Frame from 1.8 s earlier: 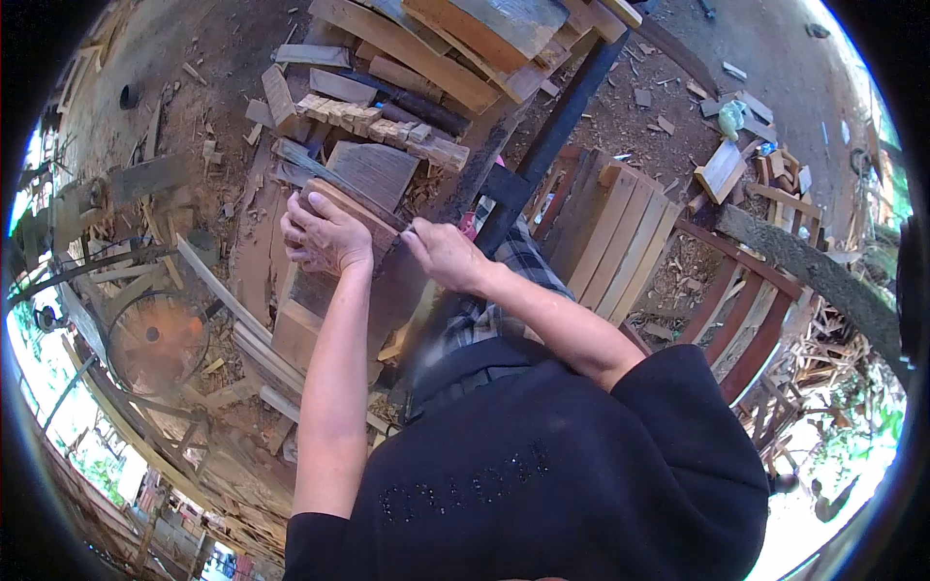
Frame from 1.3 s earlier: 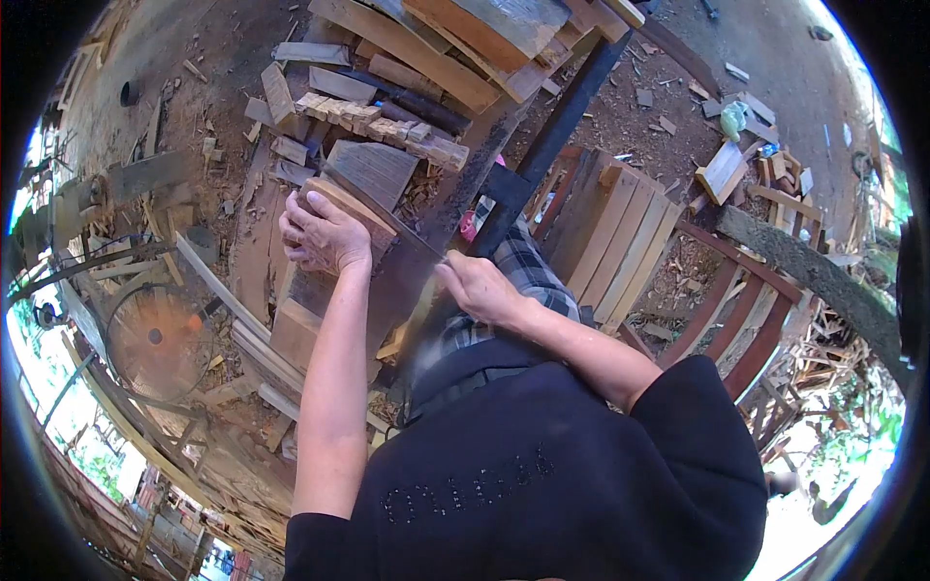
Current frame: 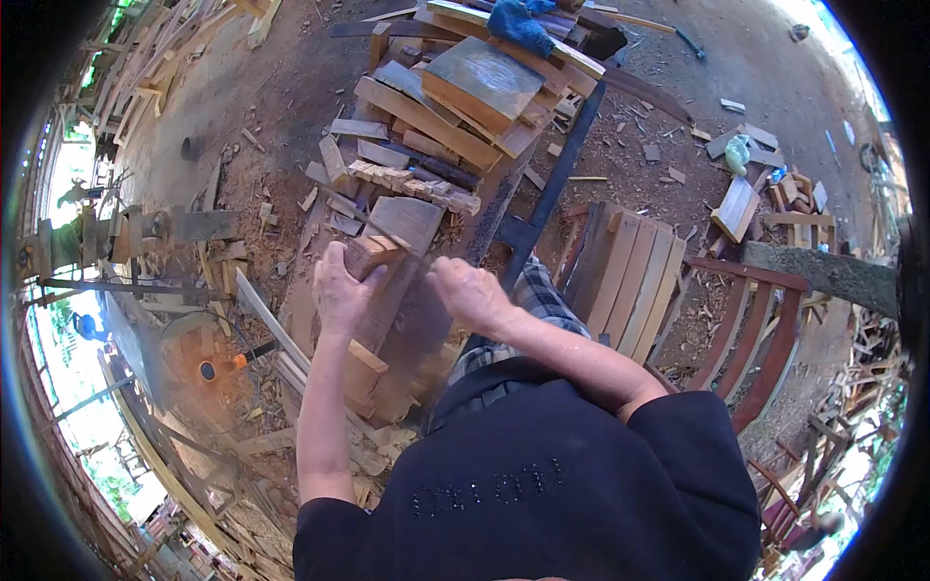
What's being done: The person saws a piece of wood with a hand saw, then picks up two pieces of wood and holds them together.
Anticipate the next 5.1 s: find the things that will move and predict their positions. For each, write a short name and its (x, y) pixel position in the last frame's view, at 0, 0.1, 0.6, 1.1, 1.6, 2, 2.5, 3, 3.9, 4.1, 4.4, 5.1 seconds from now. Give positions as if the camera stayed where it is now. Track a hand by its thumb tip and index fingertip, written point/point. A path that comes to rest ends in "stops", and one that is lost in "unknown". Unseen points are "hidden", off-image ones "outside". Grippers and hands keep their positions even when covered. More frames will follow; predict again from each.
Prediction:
long metal blade tool (saw/file): (389, 235) (377, 242) (383, 239) (380, 238) (399, 252) (404, 246) (395, 228) (401, 244) (391, 226) (392, 226) (375, 237) (396, 241)
right hand: (432, 277)/(443, 272) (425, 288)/(438, 283) (423, 286)/(434, 283) (409, 262)/(416, 258) (433, 282)/(443, 280) (432, 271)/(441, 270) (425, 257)/(436, 255) (424, 270)/(435, 270) (419, 253)/(429, 251) (426, 251)/(432, 250) (411, 262)/(418, 259) (432, 273)/(439, 269)

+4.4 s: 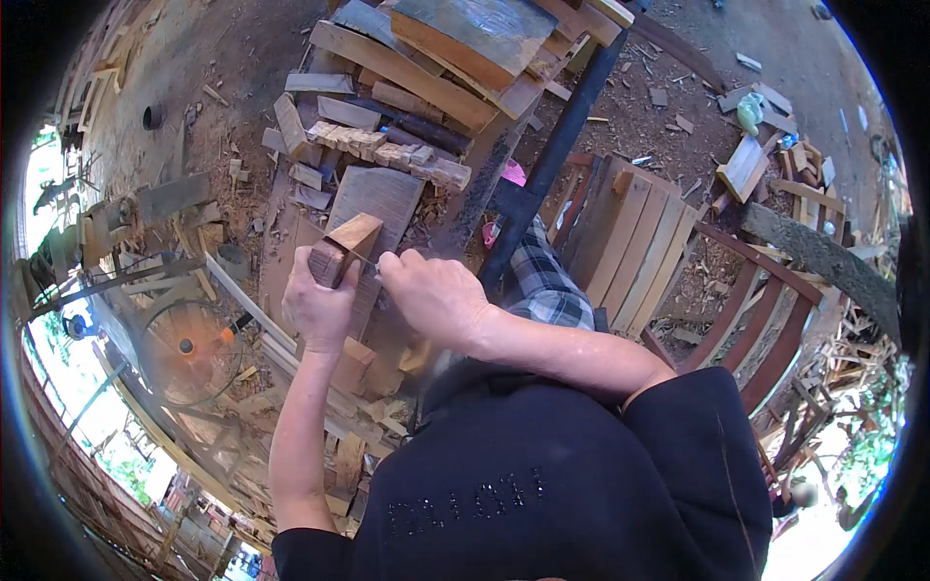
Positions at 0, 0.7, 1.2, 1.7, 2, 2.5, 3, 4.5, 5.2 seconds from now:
long metal blade tool (saw/file): (340, 245) (368, 241) (360, 212) (375, 226) (376, 223) (370, 218) (377, 226) (347, 246) (372, 224)
right hand: (388, 274)/(397, 266) (415, 278)/(423, 270) (402, 242)/(412, 239) (407, 252)/(417, 251) (407, 243)/(416, 242) (404, 241)/(408, 236) (407, 245)/(413, 243) (389, 265)/(400, 260) (410, 253)/(414, 249)

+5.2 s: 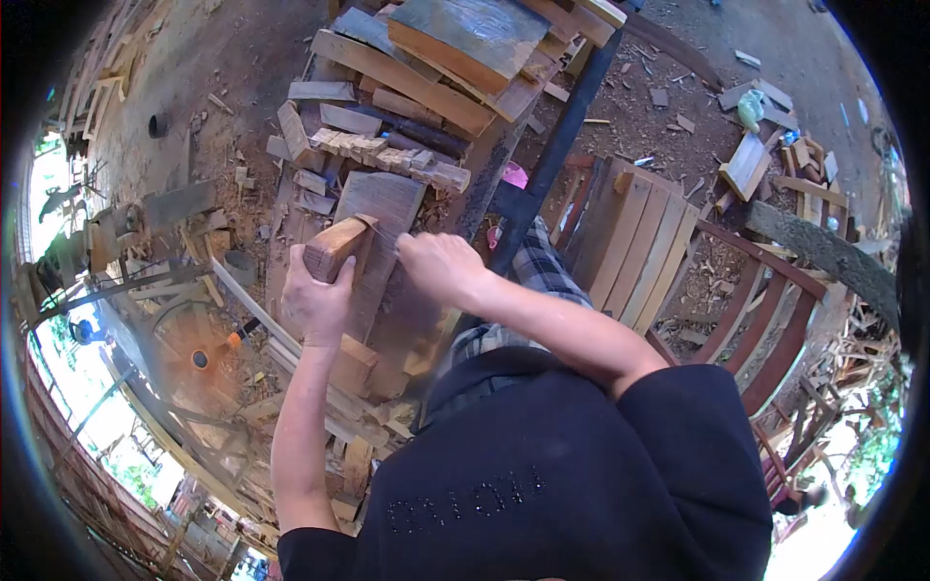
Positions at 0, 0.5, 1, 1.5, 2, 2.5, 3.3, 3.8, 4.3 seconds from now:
long metal blade tool (saw/file): (373, 227) (368, 214) (362, 216) (371, 232) (366, 216) (412, 207) (412, 193) (360, 224) (353, 212)
thick wooden block: (339, 247) (338, 247) (339, 247) (341, 247) (339, 248) (339, 242) (367, 246) (369, 252) (363, 254)
left hand: (349, 256)/(313, 248) (350, 259)/(314, 251) (349, 261)/(314, 252) (350, 256)/(315, 249) (347, 258)/(310, 249) (371, 265)/(340, 243) (342, 192)/(333, 197) (324, 214)/(328, 216) (323, 211)/(324, 220)
right hand: (411, 254)/(415, 251) (404, 232)/(412, 234) (395, 238)/(400, 234) (398, 250)/(410, 251) (405, 237)/(413, 237) (439, 247)/(451, 244) (465, 255)/(477, 256) (411, 250)/(428, 249) (401, 241)/(419, 240)

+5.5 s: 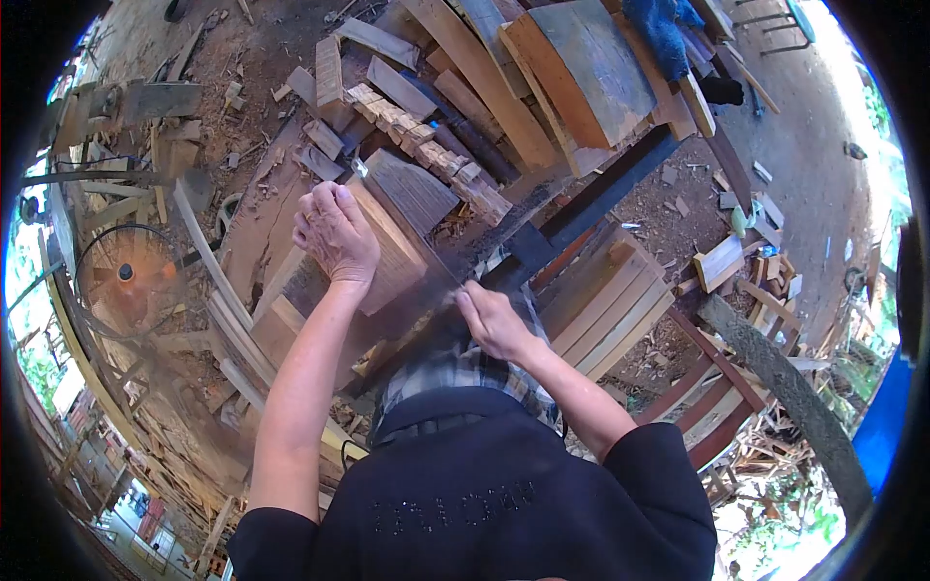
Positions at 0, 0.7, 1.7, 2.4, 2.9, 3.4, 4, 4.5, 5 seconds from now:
long metal blade tool (saw/file): (411, 229) (413, 234) (381, 201) (393, 213) (390, 215) (389, 209) (402, 221) (412, 250) (397, 225)
right hand: (455, 294)/(463, 295) (457, 294)/(463, 300) (427, 273)/(440, 273) (437, 283)/(449, 281) (429, 272)/(441, 273) (431, 267)/(445, 266) (439, 279)/(451, 277) (454, 306)/(464, 303) (433, 270)/(443, 268)

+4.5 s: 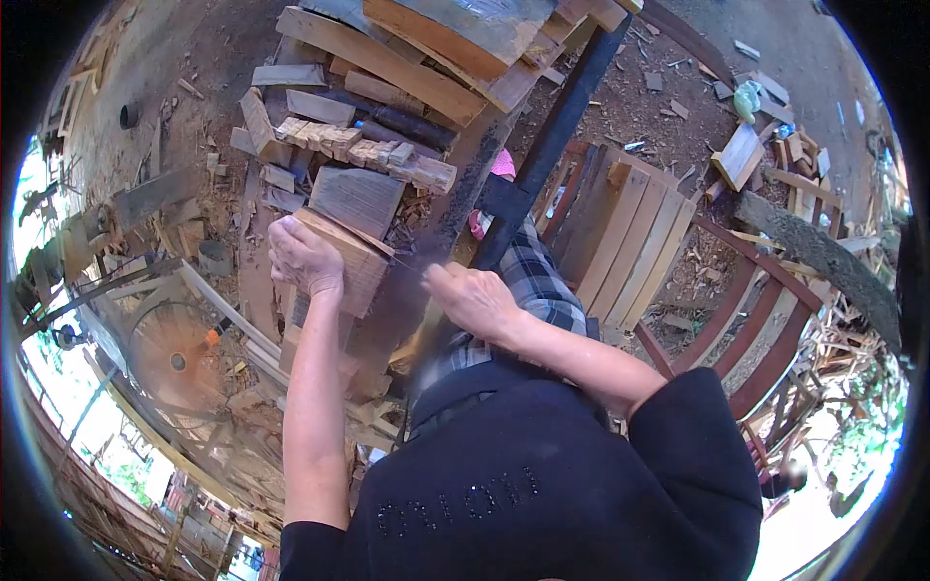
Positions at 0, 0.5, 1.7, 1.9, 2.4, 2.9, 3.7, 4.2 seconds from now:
long metal blade tool (saw/file): (371, 247) (353, 229) (361, 230) (425, 193) (385, 119) (387, 110) hidden hidden
thick wooden block: (344, 261) (343, 261) (343, 256) (343, 251) (344, 257) (350, 216) (339, 237) (339, 237)
left hand: (288, 218)/(291, 224) (287, 218)/(290, 224) (285, 217)/(284, 221) (330, 218)/(274, 216) (314, 211)/(297, 211) (305, 202)/(302, 208) (351, 310)/(304, 314) (327, 368)/(298, 385)
right hand: (429, 286)/(440, 280) (401, 258)/(412, 253) (434, 266)/(450, 260) (504, 262)/(521, 258) (439, 153)/(456, 145) (426, 137)/(421, 109) (375, 241)/(367, 220) (369, 263)/(364, 223)

